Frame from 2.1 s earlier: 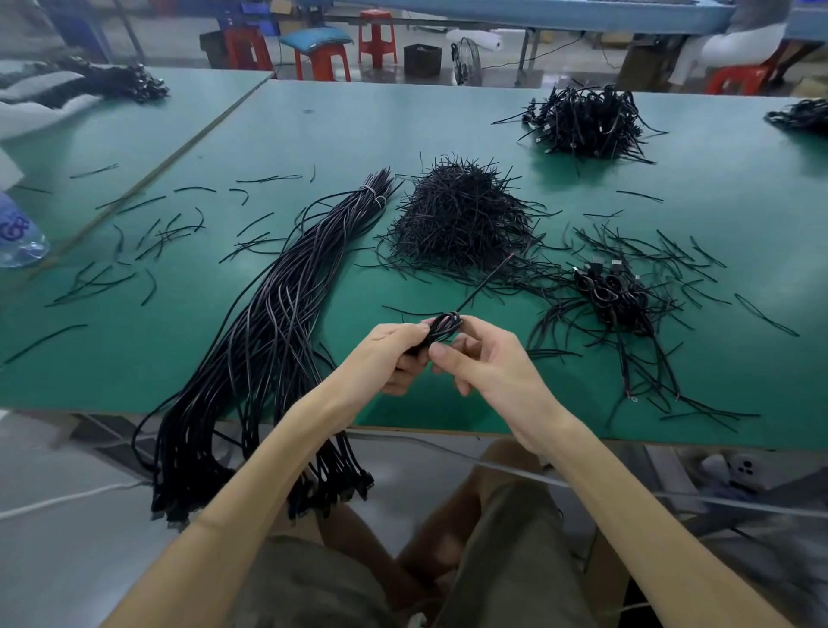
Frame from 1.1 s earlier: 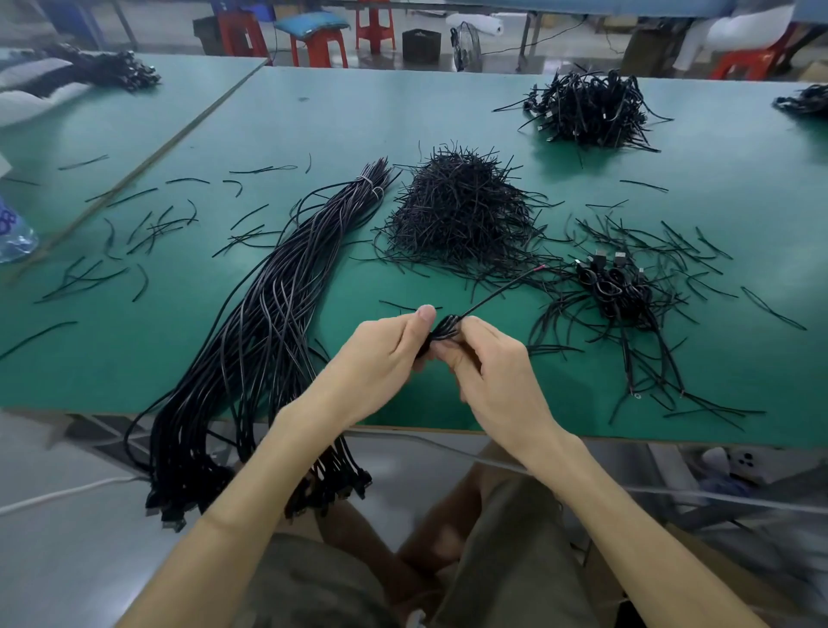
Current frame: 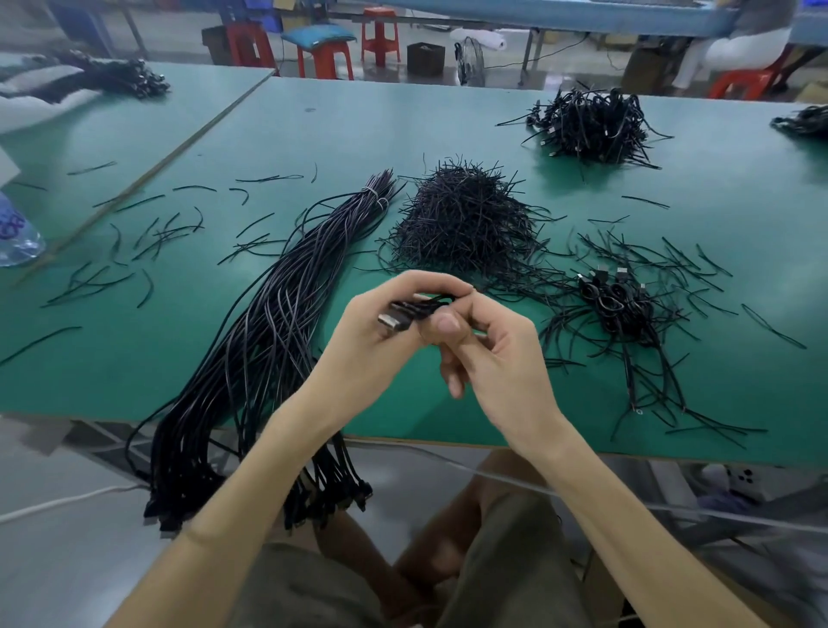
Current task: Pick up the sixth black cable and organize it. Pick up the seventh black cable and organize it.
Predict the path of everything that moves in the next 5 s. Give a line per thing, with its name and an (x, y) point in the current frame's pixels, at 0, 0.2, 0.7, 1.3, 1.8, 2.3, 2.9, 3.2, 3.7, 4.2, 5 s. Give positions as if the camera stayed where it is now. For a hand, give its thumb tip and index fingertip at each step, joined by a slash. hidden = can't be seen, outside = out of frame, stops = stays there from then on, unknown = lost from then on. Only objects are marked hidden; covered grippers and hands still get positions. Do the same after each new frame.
black USB cable: (419, 309) (414, 286) (418, 329) (451, 320) (436, 346) (463, 341) (442, 330) (433, 345) (511, 299) (588, 285) (588, 287)
left hand: (448, 318)/(457, 295) (447, 291)/(445, 297) (436, 282)/(444, 329) (450, 304)/(443, 338) (442, 288)/(430, 367) (430, 347)/(462, 296) (449, 300)/(413, 356) (443, 309)/(432, 375) (390, 295)/(388, 310) (310, 304)/(294, 300) (431, 346)/(431, 352)
right hand: (439, 311)/(440, 339) (440, 295)/(443, 332) (441, 310)/(453, 334) (471, 301)/(476, 334) (456, 313)/(470, 342) (480, 311)/(491, 345) (466, 310)/(467, 346) (452, 323)/(466, 352) (509, 303)/(513, 303) (595, 296)/(619, 296) (465, 346)/(426, 334)

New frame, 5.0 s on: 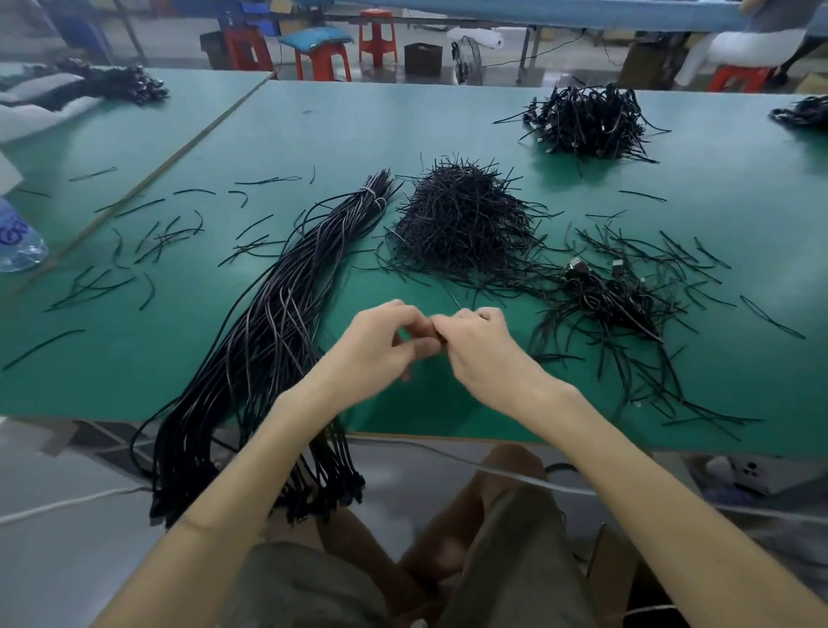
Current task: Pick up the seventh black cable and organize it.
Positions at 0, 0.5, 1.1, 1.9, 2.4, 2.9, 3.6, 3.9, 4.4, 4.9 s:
black USB cable: (437, 335) (449, 305) (453, 297) (419, 344) (449, 319) (445, 339) (384, 320) (425, 313) (416, 321) (403, 338)
left hand: (430, 343)/(430, 349) (392, 307)/(386, 341) (408, 306)/(427, 307) (353, 261)/(370, 272) (444, 332)/(471, 333) (418, 309)/(416, 352) (359, 264)/(352, 300) (403, 305)/(433, 329) (417, 292)/(459, 316) (391, 298)/(410, 322)
right hand: (464, 342)/(424, 331) (502, 315)/(501, 293) (491, 303)/(481, 330) (452, 361)/(477, 398) (459, 286)/(477, 354) (473, 284)/(517, 336) (468, 300)/(493, 351) (454, 274)/(473, 334) (427, 322)/(436, 367) (398, 361)/(413, 302)

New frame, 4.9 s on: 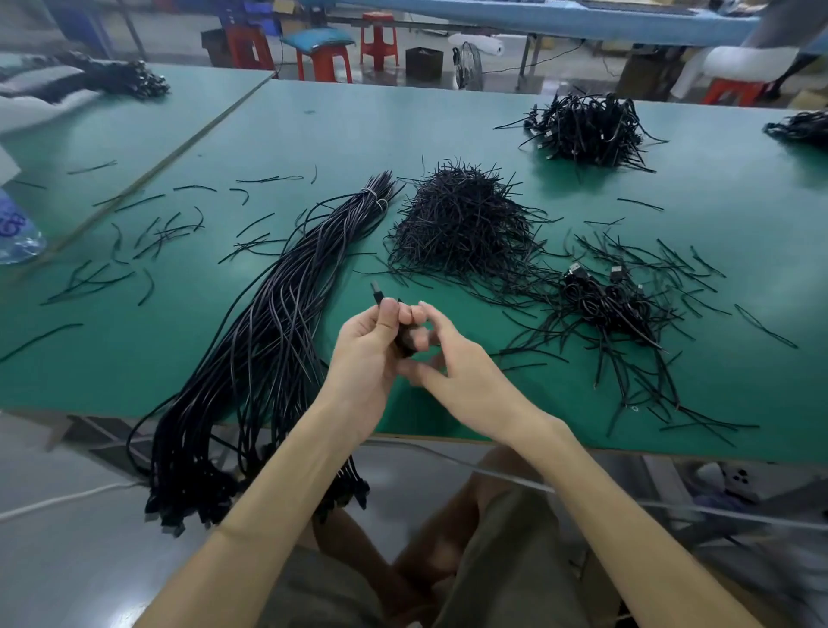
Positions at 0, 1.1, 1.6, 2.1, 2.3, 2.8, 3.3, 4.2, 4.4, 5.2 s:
black USB cable: (404, 339) (431, 362) (435, 351) (432, 351) (437, 354) (427, 333) (410, 318) (423, 329) (421, 329) (423, 339)
left hand: (392, 299)/(411, 323) (422, 361)/(423, 350) (430, 351)/(405, 368) (423, 340)/(406, 369) (430, 346)/(421, 378) (420, 330)/(394, 363) (398, 318)/(384, 355) (410, 313)/(405, 363) (409, 314)/(401, 363) (415, 319)/(402, 373)
right hand: (398, 362)/(414, 303) (447, 371)/(427, 354) (447, 359)/(429, 350) (445, 360)/(431, 340) (470, 369)/(441, 361) (440, 350)/(440, 306) (525, 317)/(525, 324) (415, 328)/(442, 334) (412, 333)/(431, 332) (425, 346)/(435, 349)

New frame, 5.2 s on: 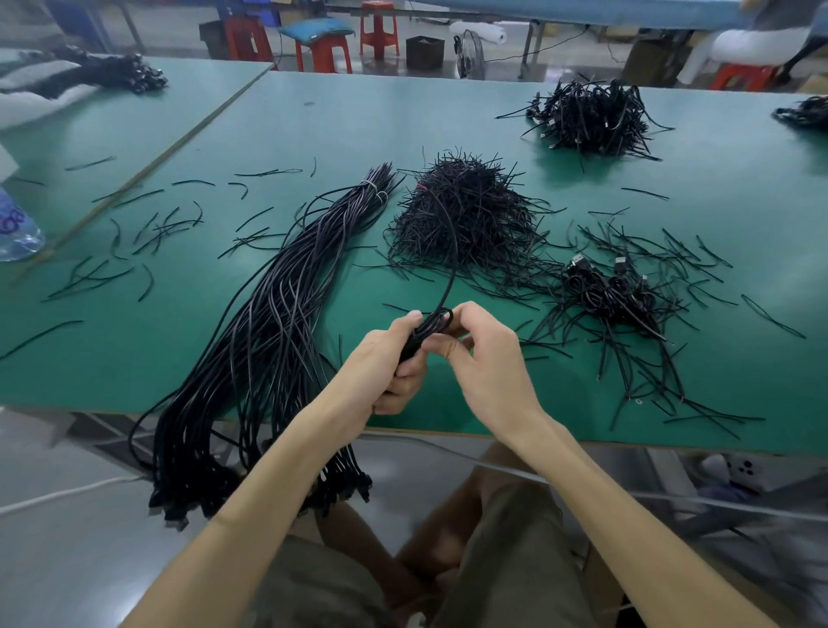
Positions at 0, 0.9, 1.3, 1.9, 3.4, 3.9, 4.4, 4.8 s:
black USB cable: (424, 331) (436, 318) (430, 315) (422, 318) (420, 328) (424, 334) (432, 339) (432, 340)
left hand: (416, 311)/(403, 367) (425, 329)/(409, 347) (419, 321)/(409, 347) (424, 328)/(433, 325) (421, 356)/(431, 318) (424, 331)/(446, 319) (433, 328)/(435, 335) (429, 365)/(436, 338)
right hand: (427, 339)/(436, 342) (439, 325)/(449, 345) (434, 324)/(446, 345) (429, 329)/(440, 350) (429, 332)/(433, 356) (441, 325)/(441, 355) (447, 330)/(440, 355) (445, 339)/(447, 364)

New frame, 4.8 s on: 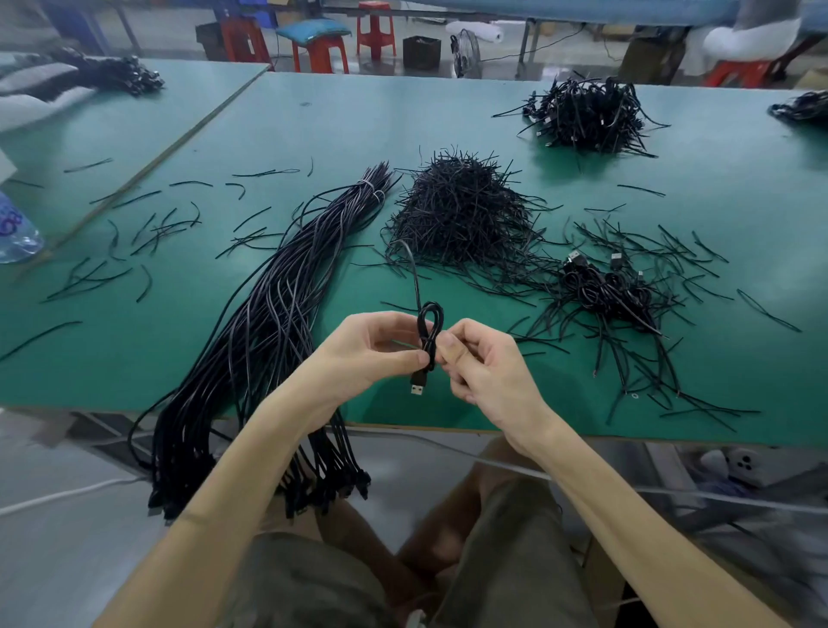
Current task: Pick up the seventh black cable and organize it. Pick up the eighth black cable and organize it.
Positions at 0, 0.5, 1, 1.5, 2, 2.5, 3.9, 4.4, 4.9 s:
black USB cable: (428, 337) (423, 330) (430, 337) (511, 303) (580, 274) stops
left hand: (426, 362)/(432, 335) (411, 335)/(429, 330) (410, 332)/(433, 340) (410, 309)/(434, 297) (320, 304)/(295, 288) (323, 285)/(317, 287) (391, 328)/(398, 351) (397, 325)/(399, 336) (356, 265)/(377, 276)
right hand: (441, 336)/(443, 361) (433, 328)/(439, 355) (439, 339)/(444, 359) (504, 302)/(513, 304) (582, 289)/(594, 273) (528, 315)/(529, 287) (464, 298)/(456, 273) (473, 303)/(474, 339) (437, 344)/(448, 379)

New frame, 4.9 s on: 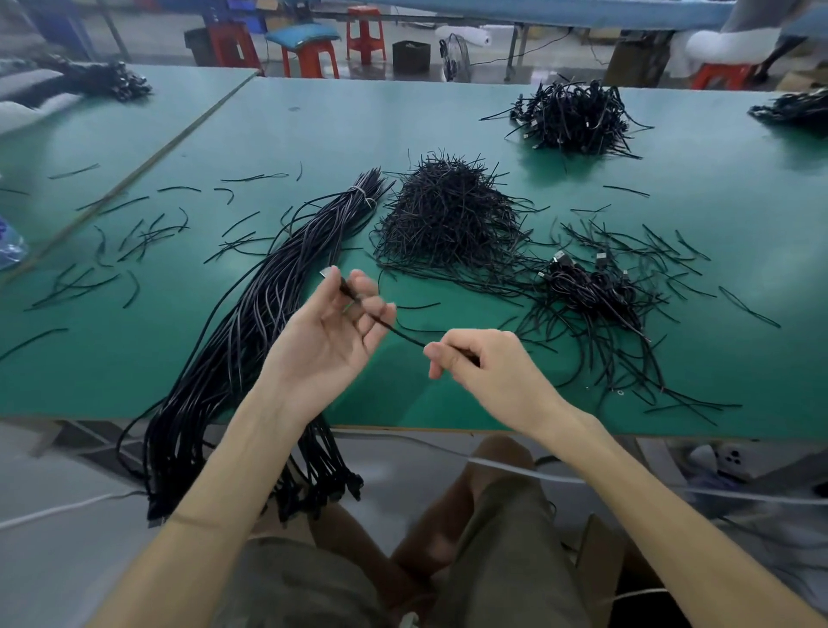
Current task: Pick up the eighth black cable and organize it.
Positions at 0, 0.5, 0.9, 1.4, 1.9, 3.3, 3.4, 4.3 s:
black USB cable: (399, 333) (435, 343) (423, 332) (458, 357) (380, 323) (402, 327) (410, 333) (416, 338)
left hand: (344, 269)/(365, 280) (460, 368)/(453, 403) (393, 290)/(448, 287) (455, 362)/(459, 382) (321, 259)/(333, 306) (391, 301)/(416, 329) (403, 310)/(422, 331) (410, 345)/(406, 338)
right hand: (426, 347)/(437, 381) (446, 295)/(483, 356) (441, 305)/(461, 366) (473, 276)/(503, 332) (461, 297)/(497, 347) (405, 354)/(404, 302) (418, 353)/(413, 303) (409, 362)/(406, 315)

